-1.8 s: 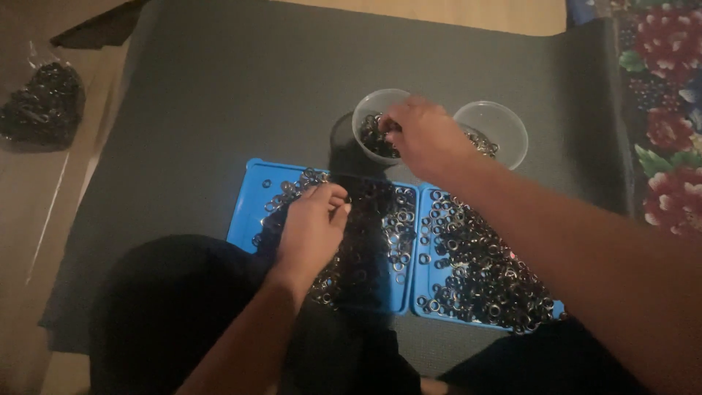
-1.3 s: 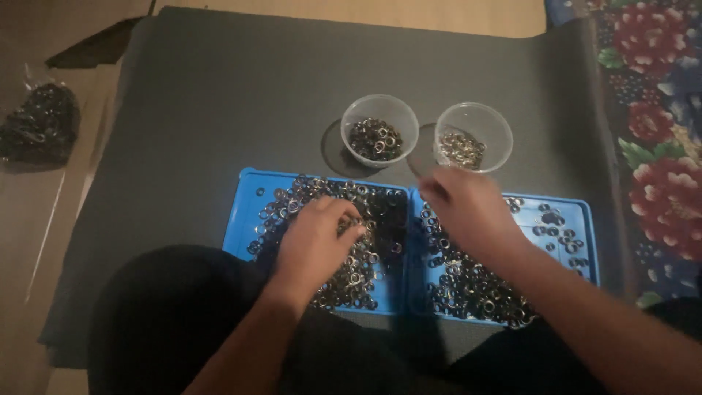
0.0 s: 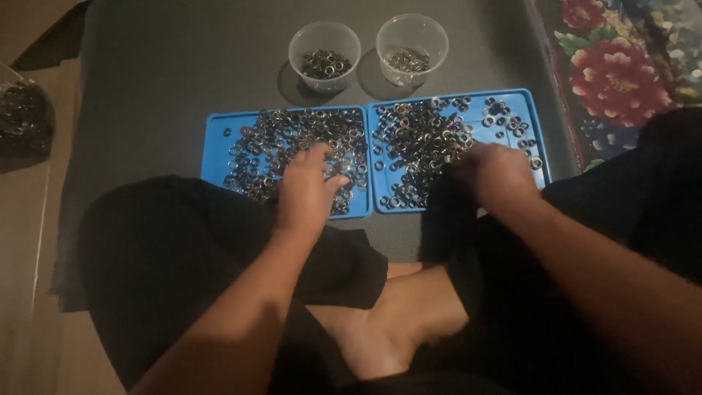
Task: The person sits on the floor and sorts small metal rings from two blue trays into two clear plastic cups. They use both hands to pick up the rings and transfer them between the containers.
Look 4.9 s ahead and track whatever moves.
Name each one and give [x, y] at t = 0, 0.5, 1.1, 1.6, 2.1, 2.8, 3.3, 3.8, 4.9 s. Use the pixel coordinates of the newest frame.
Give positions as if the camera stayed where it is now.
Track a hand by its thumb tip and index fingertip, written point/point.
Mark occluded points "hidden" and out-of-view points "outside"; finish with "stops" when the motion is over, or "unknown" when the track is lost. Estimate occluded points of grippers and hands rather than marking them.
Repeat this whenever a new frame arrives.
left hand: [341, 180]/[328, 155] [328, 172]/[326, 164] [320, 167]/[320, 170] [329, 181]/[323, 182] [334, 174]/[330, 173] [333, 173]/[325, 172] [325, 156]/[312, 164] [347, 164]/[339, 168] [348, 178]/[337, 177]
right hand: [471, 179]/[464, 165] [492, 152]/[501, 141] [477, 168]/[478, 162] [477, 153]/[488, 149] [443, 157]/[449, 150] [449, 158]/[456, 152] [453, 156]/[462, 155] [453, 169]/[455, 159] [434, 157]/[443, 150]

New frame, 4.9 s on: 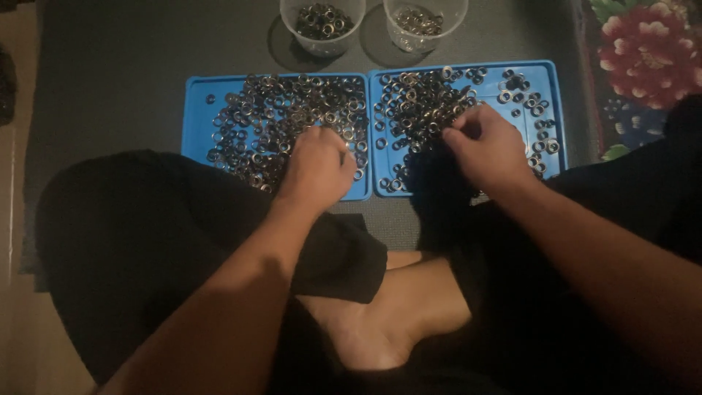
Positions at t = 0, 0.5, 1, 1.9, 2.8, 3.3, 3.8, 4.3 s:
small bunch of metal rings: [469, 129] [468, 146] [470, 148] hidden hidden [464, 148] hidden hidden
left hand: [352, 156]/[341, 155] [322, 138]/[332, 138] [357, 168]/[352, 157] [332, 134]/[330, 133] [348, 148]/[331, 147] [326, 135]/[323, 141] [333, 161]/[325, 157] [329, 145]/[320, 148]
right hand: [445, 136]/[455, 129] [466, 130]/[466, 126] [473, 125]/[465, 129] [447, 163]/[451, 153] [432, 167]/[437, 153] [454, 125]/[451, 138] [461, 130]/[462, 138] [449, 165]/[454, 151]

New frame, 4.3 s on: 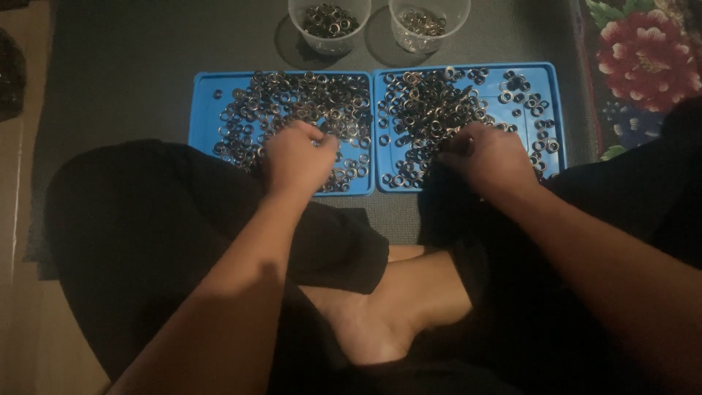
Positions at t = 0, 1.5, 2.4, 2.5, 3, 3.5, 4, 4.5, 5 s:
small bunch of metal rings: hidden hidden [490, 131] [465, 137] [460, 146] [469, 145] [487, 147] [479, 139] [471, 131]
small bunch of metal rings: [316, 142] hidden [322, 142] [329, 148] [331, 144] [332, 141] [334, 138] hidden hidden
left hand: [330, 142]/[321, 145] [339, 142]/[331, 147] [345, 141]/[333, 145] [347, 156]/[337, 154] [346, 161]/[340, 160] [343, 158]/[333, 152] [329, 123]/[339, 135] [343, 128]/[351, 146] [357, 142]/[355, 158]
right hand: [450, 163]/[455, 149] [450, 158]/[449, 145] [468, 132]/[476, 126] [447, 142]/[445, 136] [444, 155]/[448, 147] [469, 127]/[460, 129] [479, 119]/[475, 130] [439, 164]/[433, 146] [450, 139]/[450, 137]

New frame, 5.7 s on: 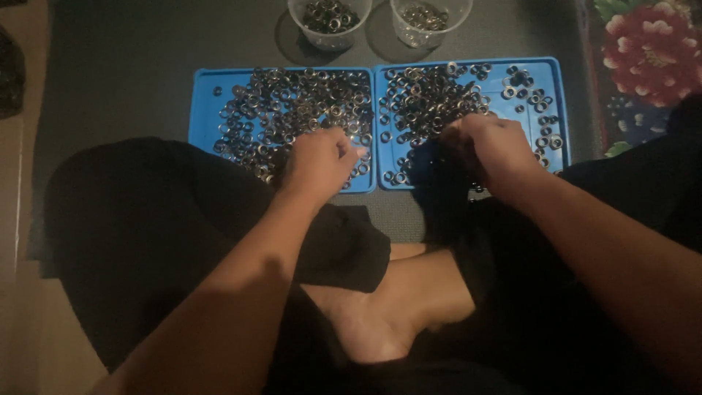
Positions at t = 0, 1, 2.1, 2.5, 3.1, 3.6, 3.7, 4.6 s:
small bunch of metal rings: hidden hidden [471, 147] [468, 155] hidden hidden hidden [338, 27]
small bunch of metal rings: hidden hidden [335, 141] [335, 111] [335, 58] [336, 11] [336, 5] hidden
left hand: [357, 153]/[348, 160] [332, 132]/[332, 137] [347, 150]/[333, 143] [343, 154]/[330, 142] [347, 140]/[335, 136] [331, 5]/[328, 7] [335, 10]/[333, 6] [310, 137]/[303, 117]
right hand: [448, 127]/[446, 125] [447, 137]/[444, 137] [458, 120]/[458, 140] [454, 127]/[452, 140] [447, 150]/[441, 150] [434, 161]/[426, 159] [434, 157]/[426, 158] [335, 37]/[337, 12]

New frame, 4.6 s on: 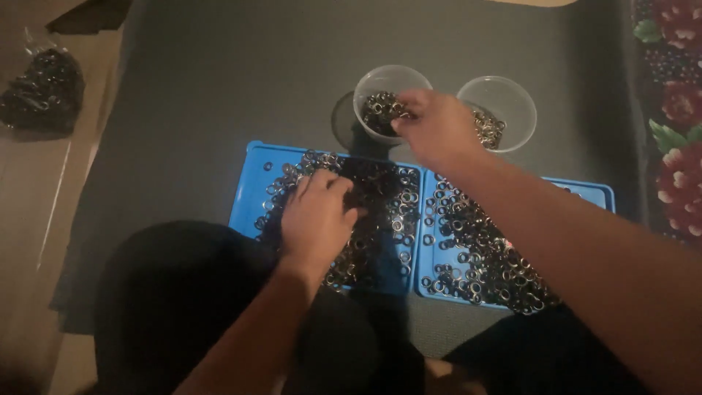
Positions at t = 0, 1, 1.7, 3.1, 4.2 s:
left hand: [355, 214]/[351, 191] [368, 225]/[373, 214] [403, 260]/[401, 250] [393, 244]/[393, 255] [386, 253]/[391, 251]
right hand: [397, 123]/[402, 98] [501, 267]/[488, 252] [480, 293]/[474, 254] [486, 282]/[473, 270] [477, 285]/[465, 270]

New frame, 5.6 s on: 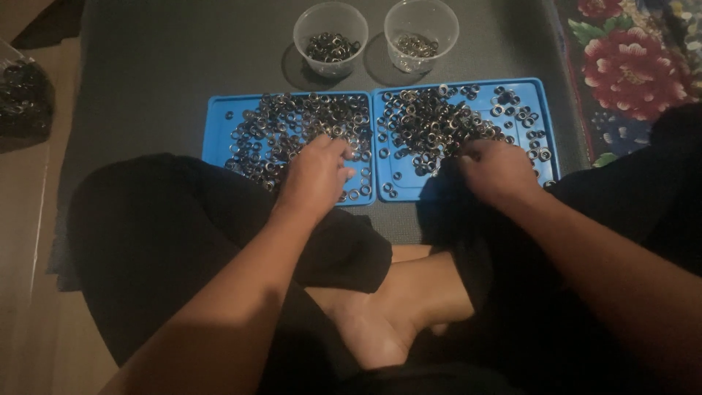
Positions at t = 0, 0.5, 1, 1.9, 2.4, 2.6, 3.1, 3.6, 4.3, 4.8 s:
left hand: [348, 175]/[348, 163] [347, 192]/[354, 171] [341, 173]/[336, 160] [333, 155]/[324, 153] [331, 147]/[327, 145] [316, 150]/[324, 144] [338, 172]/[317, 157] [329, 138]/[322, 151] [327, 147]/[325, 158] [330, 160]/[313, 156]
right hand: [469, 159]/[468, 156] [452, 178]/[448, 170] [458, 172]/[454, 162] [459, 149]/[476, 146] [465, 144]/[472, 143] [464, 139]/[467, 139] [455, 156]/[462, 152] [452, 176]/[454, 163] [470, 149]/[483, 145] [474, 146]/[481, 141]

